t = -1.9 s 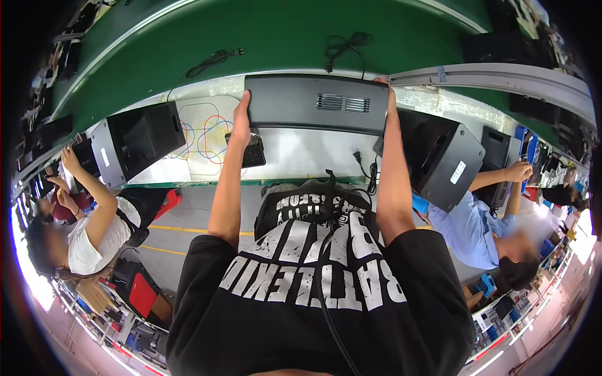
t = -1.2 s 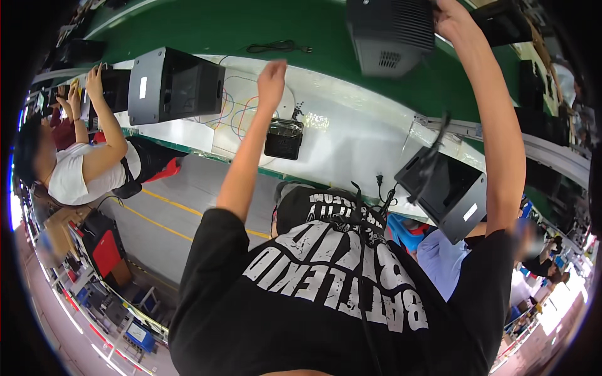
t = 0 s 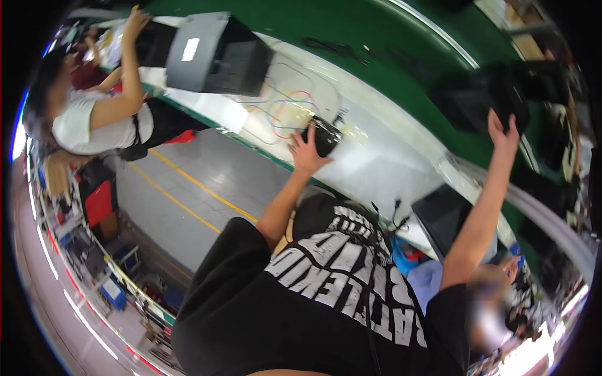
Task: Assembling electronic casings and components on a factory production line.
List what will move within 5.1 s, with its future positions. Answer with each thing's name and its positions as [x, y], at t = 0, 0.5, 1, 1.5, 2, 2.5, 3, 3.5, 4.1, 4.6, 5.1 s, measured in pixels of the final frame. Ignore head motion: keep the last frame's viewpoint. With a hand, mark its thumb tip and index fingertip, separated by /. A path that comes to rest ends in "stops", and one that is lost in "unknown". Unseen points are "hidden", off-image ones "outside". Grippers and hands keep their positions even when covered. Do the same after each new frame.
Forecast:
black appliance casing with cord: [480, 99] [491, 127] stops
black appliance casing with cord: [219, 56] [220, 58] [248, 33] [418, 99] [410, 148] [393, 167] stops
black appliance casing with cord: [444, 218] [444, 218] [444, 218] [444, 218] [444, 218] [444, 218] [459, 224] [468, 238] stops
left hand: [327, 159]/[308, 125] [200, 64]/[211, 48] [192, 18]/[219, 6] [419, 56]/[445, 67] [345, 117]/[355, 116] [334, 149]/[339, 149] [445, 227]/[444, 209] [464, 254]/[463, 234] [328, 116]/[331, 115] [334, 117]/[336, 116] [337, 93]/[341, 88]
right hand: [509, 112]/[502, 106] [513, 127]/[504, 125] [407, 159]/[388, 158] [468, 166]/[458, 147] [474, 168]/[463, 163] [429, 178]/[448, 170] [481, 244]/[469, 241] [494, 258]/[488, 252] [425, 194]/[429, 192] [406, 140]/[410, 136] [377, 112]/[383, 104]

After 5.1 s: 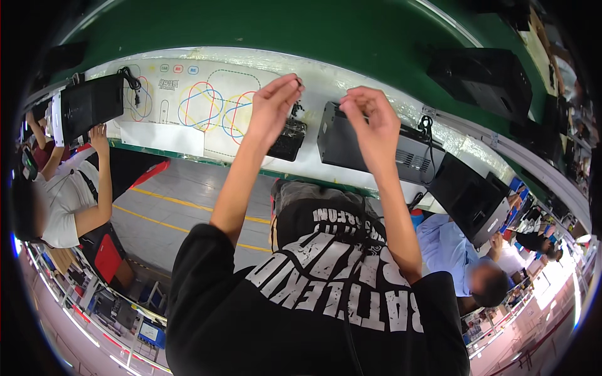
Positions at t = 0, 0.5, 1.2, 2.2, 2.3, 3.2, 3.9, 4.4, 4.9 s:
small black rubber pads: [299, 83] [408, 210] [426, 232] [389, 191] [389, 191] [421, 220] [417, 219] [389, 199] [384, 192]
left hand: [291, 87]/[294, 77] [398, 212]/[402, 194] [419, 232]/[425, 219] [390, 191]/[389, 184] [390, 190]/[389, 183] [419, 220]/[423, 210] [413, 225]/[414, 215] [389, 201]/[388, 192] [382, 194]/[382, 185]
right hand: [347, 106]/[352, 94] [404, 217]/[425, 223] [426, 237]/[440, 239] [421, 174]/[426, 180] [419, 173]/[425, 177] [437, 186]/[448, 179] [419, 226]/[431, 231] [419, 175]/[421, 176] [420, 165]/[414, 157]

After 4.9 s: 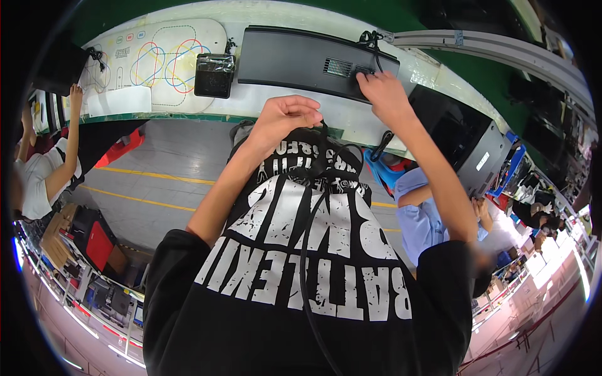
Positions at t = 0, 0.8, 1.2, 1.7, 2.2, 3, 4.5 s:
small black rubber pads: [320, 115] [299, 114] [315, 130] hidden hidden hidden hidden
left hand: [317, 116]/[319, 108] [287, 111]/[303, 103] [303, 122]/[313, 119] [258, 95]/[270, 97] [232, 91]/[245, 92] [257, 69]/[247, 59] [253, 60]/[238, 57]
right hand: [376, 93]/[366, 83] [320, 125]/[330, 116] [327, 132]/[333, 132] [336, 88]/[340, 87] [343, 84]/[350, 73] [416, 66]/[409, 60] [399, 63]/[380, 58]

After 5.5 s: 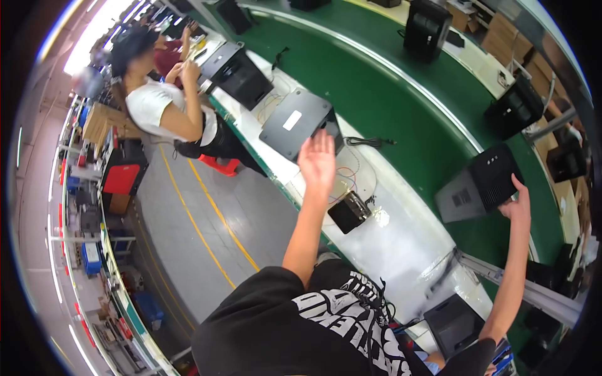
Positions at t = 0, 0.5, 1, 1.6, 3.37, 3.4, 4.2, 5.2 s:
black appliance casing with cord: [480, 183] [503, 182] [502, 196] [502, 196] [502, 196] [502, 196] [502, 196] hidden
black appliance casing with cord: [301, 127] [294, 130] [366, 100] [449, 236] [400, 246] stops
small black rubber pads: hidden hidden hidden hidden [366, 186] [367, 186] [410, 225] [426, 299]
left hand: [309, 138]/[313, 132] [268, 117]/[280, 106] [344, 75]/[374, 70] [418, 177]/[422, 185] [360, 188]/[364, 188] [359, 187]/[363, 188] [404, 222]/[411, 225] [420, 296]/[423, 298]
right hand: [511, 170]/[502, 165] [522, 192]/[523, 185] [451, 206]/[430, 209] [476, 302]/[479, 291] [373, 193]/[372, 193] [373, 193]/[372, 193] [415, 227]/[419, 223] [428, 304]/[434, 304]

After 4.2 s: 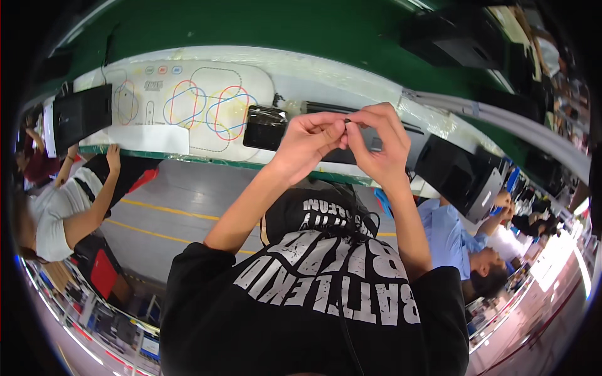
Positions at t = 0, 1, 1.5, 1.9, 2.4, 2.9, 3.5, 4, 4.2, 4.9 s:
small black rubber pads: [346, 122] [415, 200] [395, 207] [373, 193] [368, 183] hidden hidden hidden hidden hidden
left hand: [335, 122]/[347, 119] [407, 200]/[411, 198] [391, 207]/[390, 209] [375, 193]/[373, 194] [368, 180]/[367, 186] [351, 145]/[352, 147] [347, 151]/[347, 154] [347, 152]/[347, 155] [347, 152]/[347, 155] [340, 144]/[341, 147]
right hand: [354, 122]/[357, 115] [421, 204]/[429, 204] [400, 213]/[409, 212] [405, 173]/[412, 175] [400, 162]/[404, 160] [392, 178]/[396, 175] [389, 174]/[396, 174] [383, 175]/[392, 176] [382, 174]/[386, 170] [385, 168]/[381, 163]

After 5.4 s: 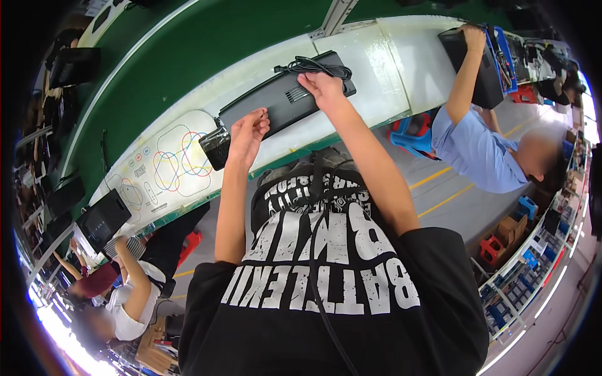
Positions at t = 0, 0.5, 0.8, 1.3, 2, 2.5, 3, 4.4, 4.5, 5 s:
small black rubber pads: hidden hidden [327, 120] [324, 132] [324, 138] [309, 139] [306, 136] [306, 144] [304, 139] [314, 149]
left hand: [261, 110]/[266, 111] [279, 105]/[286, 106] [315, 123]/[326, 124] [318, 131]/[332, 125] [318, 137]/[327, 137] [304, 138]/[311, 138] [302, 135]/[308, 136] [298, 145]/[310, 136] [297, 142]/[308, 136] [309, 150]/[316, 148]
right hand: [307, 72]/[308, 67] [328, 70]/[326, 64] [335, 109]/[342, 99] [329, 127]/[343, 118] [335, 137]/[340, 129] [348, 100]/[354, 99] [347, 99]/[351, 99] [311, 145]/[316, 132] [310, 143]/[317, 128] [326, 147]/[320, 144]

